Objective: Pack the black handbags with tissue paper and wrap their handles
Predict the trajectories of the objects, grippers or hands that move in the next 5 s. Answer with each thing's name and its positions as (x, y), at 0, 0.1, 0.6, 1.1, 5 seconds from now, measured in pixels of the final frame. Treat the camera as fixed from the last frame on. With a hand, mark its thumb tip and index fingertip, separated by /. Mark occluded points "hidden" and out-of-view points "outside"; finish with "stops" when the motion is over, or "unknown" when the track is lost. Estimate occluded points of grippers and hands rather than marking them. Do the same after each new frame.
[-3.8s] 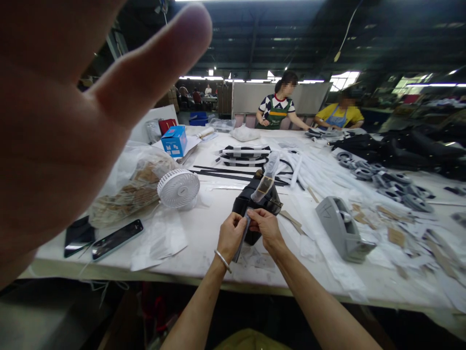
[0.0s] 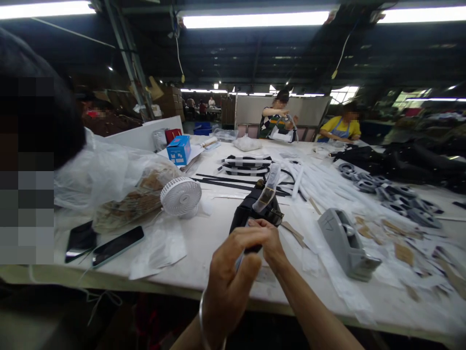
left hand: (249, 241)/(258, 235) (245, 233)/(251, 228) (243, 233)/(246, 231) (243, 220)/(244, 215) (221, 262)/(221, 254)
right hand: (248, 219)/(251, 225) (248, 220)/(251, 225) (248, 219)/(251, 224) (247, 218)/(250, 224) (361, 254)/(343, 250)

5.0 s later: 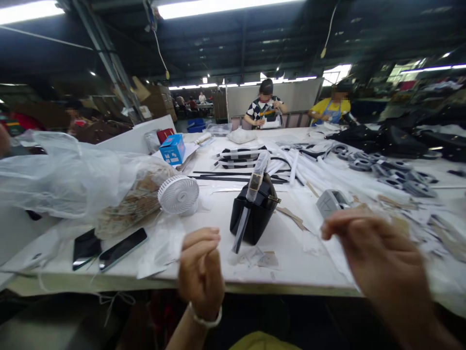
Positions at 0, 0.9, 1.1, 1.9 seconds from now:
left hand: (219, 251)/(219, 244) (227, 241)/(230, 243) (227, 240)/(230, 242) (242, 247)/(235, 236)
right hand: (352, 228)/(335, 226) (272, 253)/(274, 260) stops

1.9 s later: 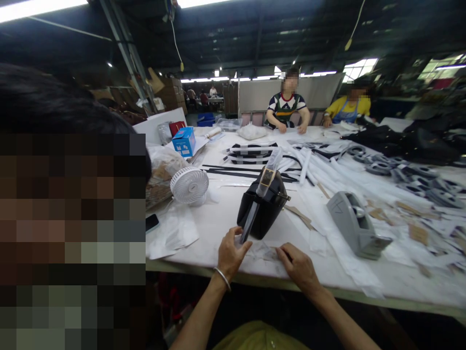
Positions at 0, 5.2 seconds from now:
left hand: (248, 240)/(242, 229) (234, 237)/(235, 226)

